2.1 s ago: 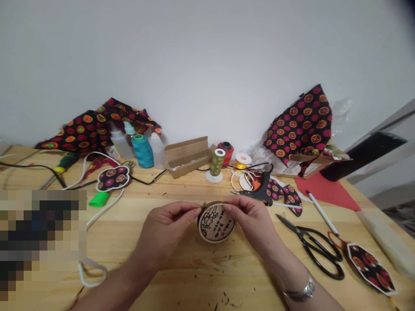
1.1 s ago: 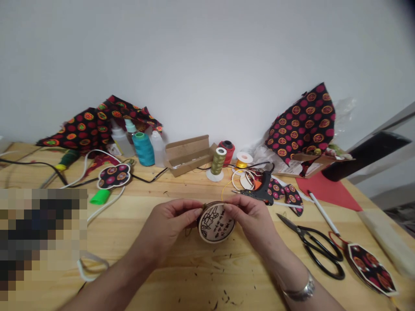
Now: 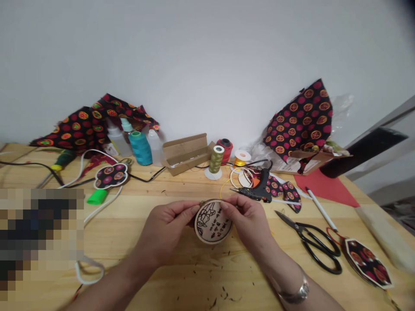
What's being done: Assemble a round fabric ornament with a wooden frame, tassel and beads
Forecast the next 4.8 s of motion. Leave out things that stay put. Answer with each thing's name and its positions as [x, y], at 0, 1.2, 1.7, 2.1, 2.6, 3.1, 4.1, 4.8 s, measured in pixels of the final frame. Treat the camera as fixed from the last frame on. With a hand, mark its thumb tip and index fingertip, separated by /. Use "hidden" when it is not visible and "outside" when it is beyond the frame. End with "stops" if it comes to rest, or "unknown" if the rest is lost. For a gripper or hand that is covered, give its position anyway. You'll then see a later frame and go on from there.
round wooden-framed ornament with cord loop: [213, 221] [211, 225] [211, 229] [210, 229] [208, 228] [207, 227] [202, 225] [202, 225]
black hot glue gun: [260, 188] [260, 188] [260, 188] [260, 188] [260, 188] [260, 188] [258, 194] [273, 166]
left hand: [201, 207]/[207, 201] [204, 212]/[210, 206] [207, 217]/[213, 213] [209, 216]/[208, 205] [209, 216]/[214, 207] [207, 215]/[213, 211] [204, 210]/[208, 208] [204, 210]/[208, 208]
right hand: [220, 203]/[221, 207] [216, 206]/[213, 203] [212, 215]/[211, 216] [213, 213]/[211, 215] [211, 214]/[211, 216] [221, 202]/[216, 202] [265, 189]/[250, 186] [266, 184]/[258, 170]

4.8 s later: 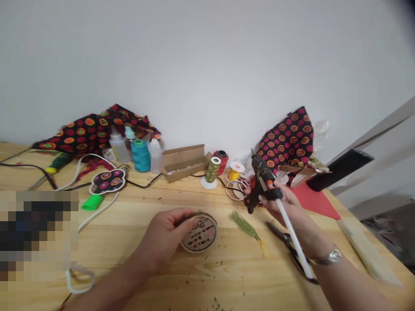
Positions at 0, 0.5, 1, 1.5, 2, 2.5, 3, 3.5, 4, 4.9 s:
black hot glue gun: [264, 179] [246, 204] [245, 220] [243, 223] [242, 223] [242, 224] [244, 223] [243, 226] [243, 224] [243, 214]
left hand: [201, 218]/[205, 216] [197, 216]/[203, 215] [196, 217]/[204, 214] [197, 219]/[204, 213] [197, 220]/[204, 214] [195, 221]/[204, 213] [196, 220]/[203, 215] [195, 222]/[203, 218] [194, 221]/[202, 216] [199, 228]/[206, 220]
right hand: [258, 195]/[251, 182] [234, 210]/[232, 210] [233, 227]/[242, 233] [230, 230]/[243, 235] [229, 228]/[244, 235] [229, 230]/[245, 237] [232, 228]/[248, 236] [229, 231]/[244, 238] [230, 230]/[245, 237] [236, 219]/[242, 234]

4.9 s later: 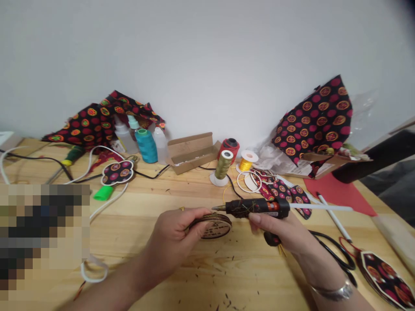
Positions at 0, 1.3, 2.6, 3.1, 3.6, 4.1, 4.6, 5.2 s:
black hot glue gun: [257, 210] [266, 211] [260, 215] [264, 214] [263, 217] [264, 216] [271, 202] [257, 211]
left hand: [207, 222]/[214, 214] [206, 219]/[214, 215] [207, 219]/[214, 215] [207, 219]/[215, 215] [207, 218]/[214, 213] [206, 216]/[213, 213] [209, 212]/[213, 208] [214, 219]/[222, 216]
right hand: [248, 215]/[256, 231] [254, 219]/[252, 223] [248, 226]/[251, 232] [252, 224]/[258, 230] [249, 226]/[258, 232] [250, 223]/[263, 232] [245, 217]/[243, 199] [229, 223]/[235, 220]

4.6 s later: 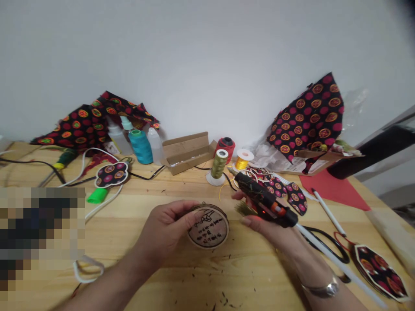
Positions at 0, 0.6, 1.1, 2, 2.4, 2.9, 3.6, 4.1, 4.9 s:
round wooden-framed ornament with cord loop: [208, 226] [213, 230] [212, 231] [215, 235] [218, 227] [218, 233] [215, 247] [217, 241] [215, 244]
black hot glue gun: [265, 200] [252, 209] [250, 210] [244, 210] [248, 204] [243, 206] [236, 215] [242, 210] [240, 212]
left hand: [204, 211]/[208, 207] [209, 219]/[217, 215] [210, 221]/[216, 217] [212, 227]/[218, 217] [204, 215]/[208, 207] [201, 212]/[202, 208] [206, 211]/[206, 201] [205, 211]/[200, 228] [213, 220]/[209, 224]
right hand: [239, 216]/[238, 198] [224, 222]/[230, 219] [225, 222]/[231, 222] [224, 224]/[228, 222] [228, 217]/[233, 214] [225, 221]/[231, 217] [220, 232]/[226, 228] [223, 227]/[228, 221] [219, 230]/[225, 226]

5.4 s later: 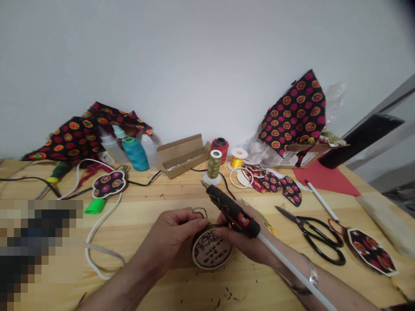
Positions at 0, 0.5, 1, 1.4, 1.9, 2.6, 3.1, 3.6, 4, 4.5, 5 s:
round wooden-framed ornament with cord loop: [212, 247] [210, 250] [214, 245] [212, 247] [212, 242] [214, 238] [215, 241] [219, 258] stops
black hot glue gun: [233, 213] [230, 214] [236, 209] [234, 212] [236, 209] [239, 204] [240, 201] [234, 205] [234, 204] [236, 201] [237, 200]
left hand: [211, 220]/[204, 228] [211, 218]/[208, 225] [209, 220]/[207, 226] [211, 222]/[207, 232] [210, 216]/[210, 219] [220, 231]/[222, 220] [221, 233]/[223, 232] [225, 249]/[235, 237] stops
right hand: [217, 232]/[222, 227] [213, 234]/[220, 229] [217, 229]/[224, 227] [216, 231]/[222, 227] [218, 228]/[224, 224] [218, 222]/[225, 219] [219, 217]/[221, 214] [218, 228]/[222, 223] [220, 226]/[223, 223] [222, 223]/[226, 220] [223, 222]/[226, 220]

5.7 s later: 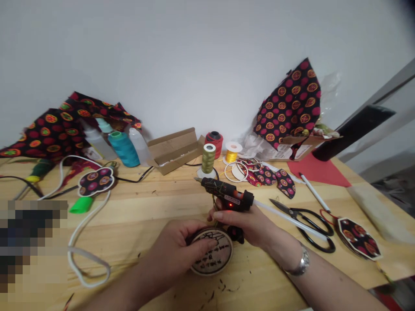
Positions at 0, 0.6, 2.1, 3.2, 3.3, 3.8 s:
round wooden-framed ornament with cord loop: [211, 251] [210, 250] [208, 249] [195, 225] stops
black hot glue gun: [228, 197] [229, 197] [229, 199] [242, 207] stops
left hand: [217, 241]/[224, 236] [216, 241]/[224, 228] [214, 238]/[224, 220] [199, 216]/[204, 206] stops
right hand: [213, 216]/[221, 212] [213, 220]/[218, 215] [217, 216]/[221, 215] [229, 218]/[236, 220] [230, 218]/[236, 219] [231, 218]/[240, 222]

